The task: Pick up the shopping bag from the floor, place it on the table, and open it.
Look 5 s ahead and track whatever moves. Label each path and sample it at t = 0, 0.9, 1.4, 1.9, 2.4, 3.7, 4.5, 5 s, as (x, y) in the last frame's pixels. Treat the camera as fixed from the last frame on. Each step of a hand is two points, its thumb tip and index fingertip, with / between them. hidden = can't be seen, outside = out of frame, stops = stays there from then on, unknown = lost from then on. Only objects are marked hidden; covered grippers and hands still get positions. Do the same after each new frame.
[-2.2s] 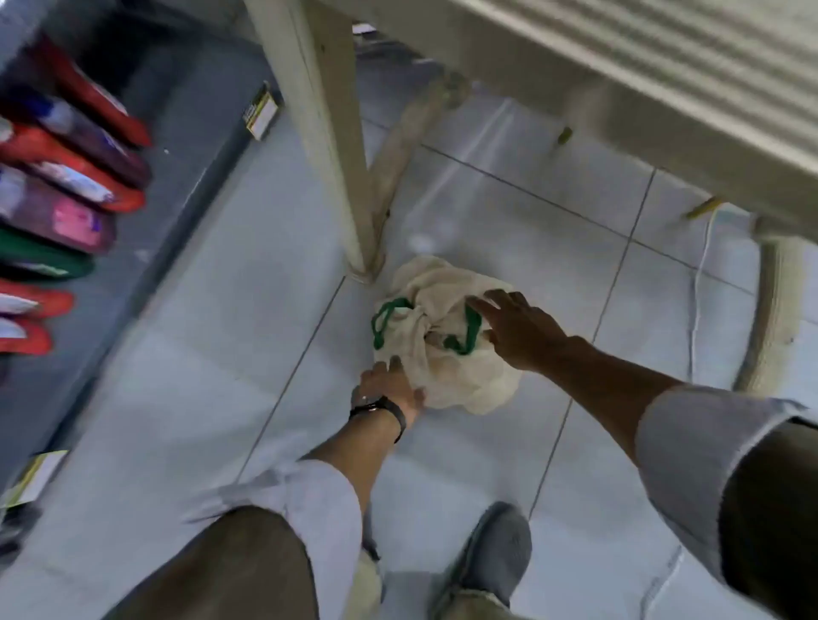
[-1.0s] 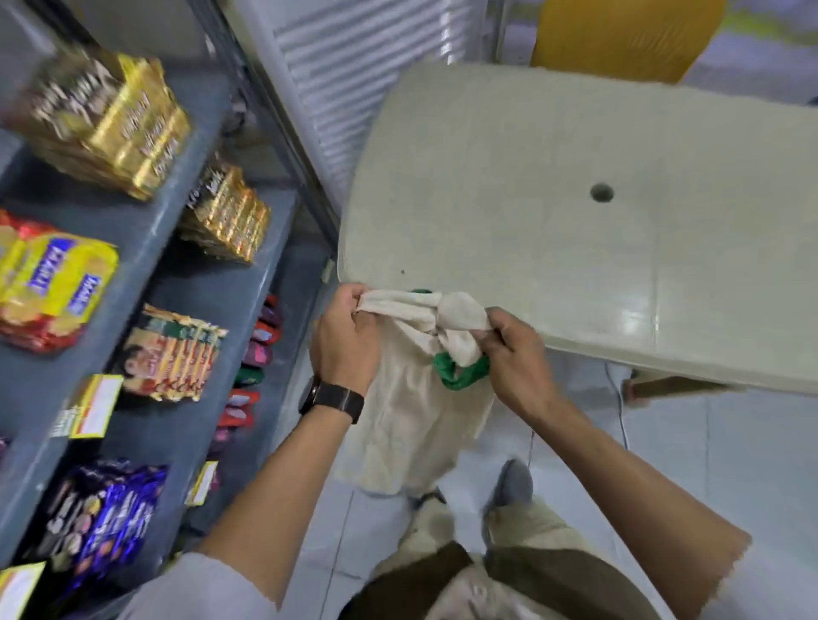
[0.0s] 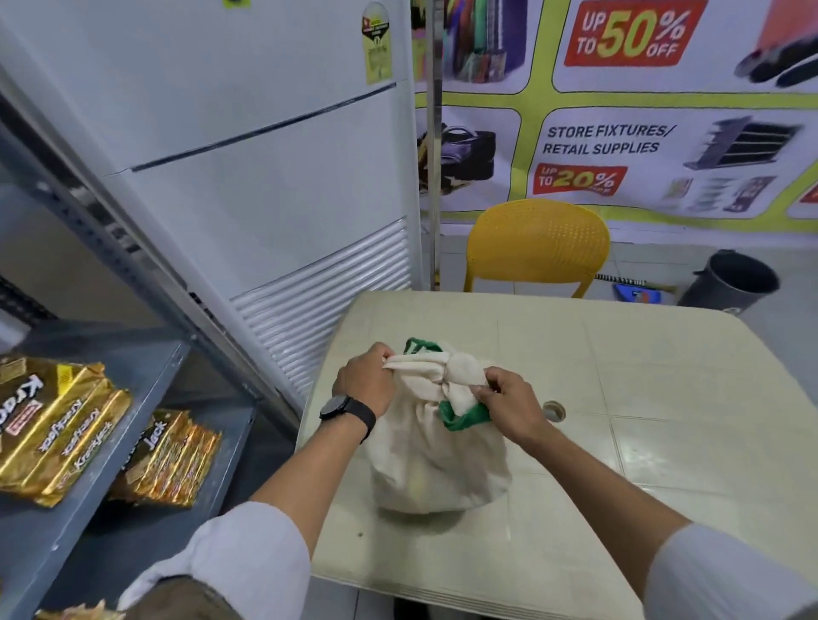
left hand: (387, 369)/(395, 360) (411, 389)/(408, 362) (362, 358)/(357, 370) (458, 396)/(447, 387) (423, 418)/(417, 412) (426, 420)/(408, 416) (307, 404)/(314, 407) (405, 454)/(413, 438)
right hand: (478, 390)/(476, 390) (503, 384)/(492, 355) (508, 347)/(503, 344) (481, 361)/(483, 364) (469, 392)/(450, 395) (511, 363)/(535, 345) (556, 398)/(552, 386) (470, 412)/(476, 413)

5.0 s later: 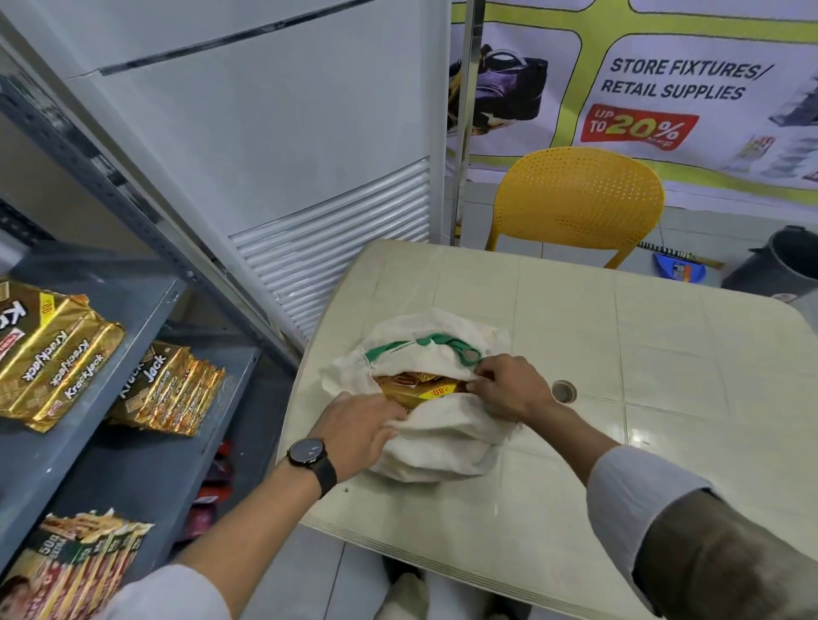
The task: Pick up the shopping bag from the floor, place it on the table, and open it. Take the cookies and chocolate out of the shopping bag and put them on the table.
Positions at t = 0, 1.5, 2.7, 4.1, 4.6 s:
gold Krack Jack biscuit pack: (415, 385) (415, 385) (415, 385) (496, 393) (735, 389)
left hand: (394, 426)/(405, 410) (389, 432)/(387, 386) (369, 347)/(366, 344) (473, 436)/(475, 410) (740, 430)/(731, 395)
right hand: (471, 388)/(478, 390) (483, 433)/(477, 412) (495, 335)/(491, 328) (556, 405)/(562, 392) (781, 433)/(791, 424)

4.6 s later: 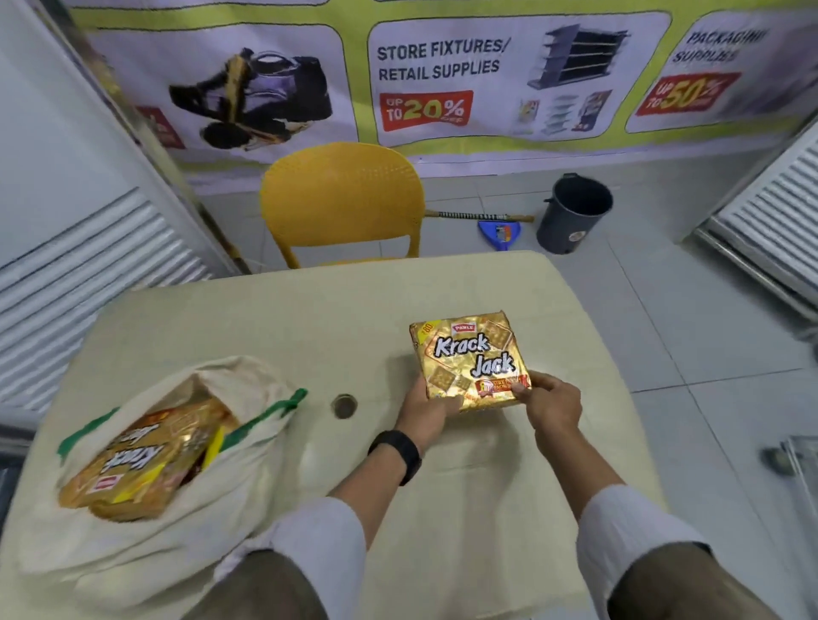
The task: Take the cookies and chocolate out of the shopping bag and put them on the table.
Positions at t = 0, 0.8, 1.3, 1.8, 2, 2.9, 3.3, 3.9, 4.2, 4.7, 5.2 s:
cream cloth bag with green handles: (160, 492) (160, 492) (160, 492) (160, 492) (160, 492) (160, 492) (160, 492) (138, 495) (142, 514) stops
gold Krack Jack biscuit pack: (469, 359) (487, 365) stops
gold Krack Jack biscuit pack: (143, 460) (143, 460) (135, 460) (135, 463) (132, 468) (492, 503) (508, 492) (458, 474) stops
yellow Marie biscuit pack: hidden hidden hidden hidden hidden (154, 478) (154, 478) (154, 478) (149, 483) (145, 518) (147, 515)
left hand: (460, 406)/(454, 372) (281, 402)/(275, 373) (107, 506)/(104, 495) (101, 514)/(101, 493) (85, 534)/(94, 510) (432, 471)/(458, 450) (434, 469)/(451, 433) (156, 467)/(174, 430) (88, 534)/(94, 508) (65, 575)/(71, 577) (82, 563)/(117, 557)
right hand: (511, 389)/(522, 376) (362, 347)/(356, 331) (172, 424)/(179, 409) (171, 432)/(212, 424) (182, 452)/(202, 444) (486, 561)/(486, 549) (512, 544)/(515, 540) (231, 451)/(228, 423) (146, 470)/(146, 456) (122, 489)/(161, 468) (147, 495)/(169, 470)

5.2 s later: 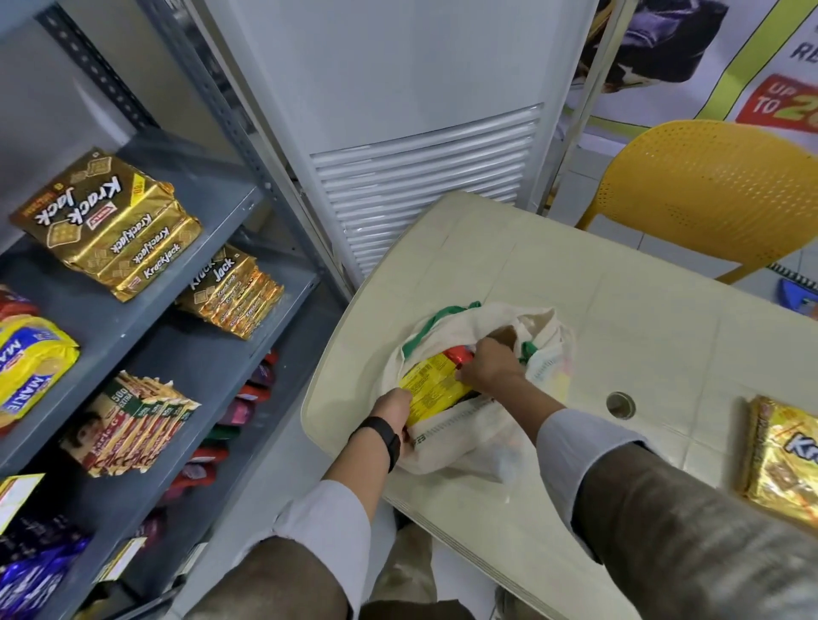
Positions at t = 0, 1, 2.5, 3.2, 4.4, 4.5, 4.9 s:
yellow Marie biscuit pack: (435, 382) (620, 414) (654, 459) stops
yellow Marie biscuit pack: hidden hidden (530, 414) (531, 407) (506, 404) (514, 407) (614, 378)
left hand: (412, 394)/(422, 403) (600, 425)/(599, 394) (514, 457)/(533, 450) (530, 447)/(529, 451) (483, 423)/(480, 420) (489, 422)/(486, 413) (602, 384)/(598, 367)
right hand: (461, 374)/(475, 364) (666, 454)/(682, 434) (571, 445)/(562, 429) (571, 399)/(562, 371) (548, 381)/(552, 371) (562, 390)/(566, 380) (674, 388)/(678, 378)

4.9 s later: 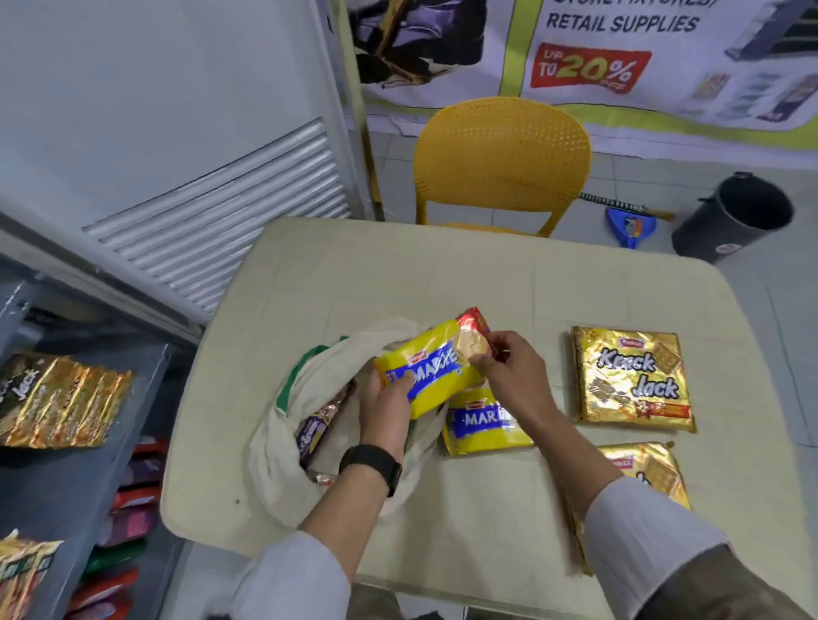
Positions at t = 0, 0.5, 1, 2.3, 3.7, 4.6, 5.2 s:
yellow Marie biscuit pack: (433, 363) (505, 336) stops
purple Hide & Seek chocolate pack: (320, 426) (320, 426) (320, 426) (376, 442) (446, 501) stops
purple Hide & Seek chocolate pack: hidden hidden (344, 488) (344, 488) (361, 467) (481, 527) (461, 542)
left hand: (418, 376)/(414, 360) (484, 344)/(475, 333) (245, 436)/(233, 410) (264, 449)/(245, 410) (272, 448)/(247, 410) (272, 451)/(250, 413) (264, 443)/(252, 412)
right hand: (480, 355)/(485, 343) (539, 357)/(535, 345) (365, 428)/(350, 412) (378, 452)/(364, 440) (348, 484)/(361, 465) (514, 568)/(506, 523) (482, 553)/(476, 513)

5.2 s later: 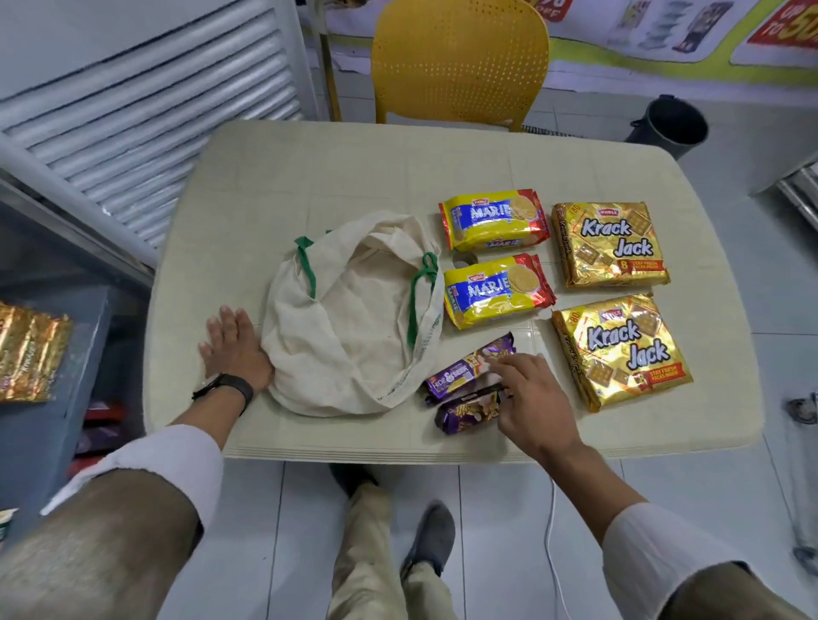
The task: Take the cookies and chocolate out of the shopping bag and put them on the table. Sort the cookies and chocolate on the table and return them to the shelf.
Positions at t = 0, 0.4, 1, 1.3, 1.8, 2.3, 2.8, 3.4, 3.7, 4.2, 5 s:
cream cloth bag with green handles: (354, 317) (353, 322) (252, 239) (258, 257) (253, 251) stops
gold Krack Jack biscuit pack: (621, 349) (621, 349) (621, 349) (621, 349) (621, 349) (621, 349) (621, 349) (621, 349) (622, 347) (606, 347) (630, 224)
yellow Marie biscuit pack: (497, 289) (497, 289) (497, 289) (497, 289) (497, 289) (496, 285) (517, 194) (505, 192) stops
left hand: (256, 343)/(236, 315) (336, 371)/(273, 382) (212, 251)/(197, 237) (203, 268)/(170, 271) (466, 326)/(453, 311) (466, 291)/(461, 289) (487, 185)/(488, 187) (488, 195)/(468, 187) (597, 324)/(570, 310) (622, 365)/(587, 352) (637, 218)/(615, 209)
right hand: (503, 395)/(491, 366) (403, 273)/(400, 206) (278, 215)/(272, 212) (311, 249)/(320, 203) (533, 311)/(532, 281) (544, 277)/(533, 277) (563, 204)/(556, 193) (614, 212)/(613, 190) (685, 292)/(677, 273) (689, 356)/(668, 346) (694, 245)/(673, 232)

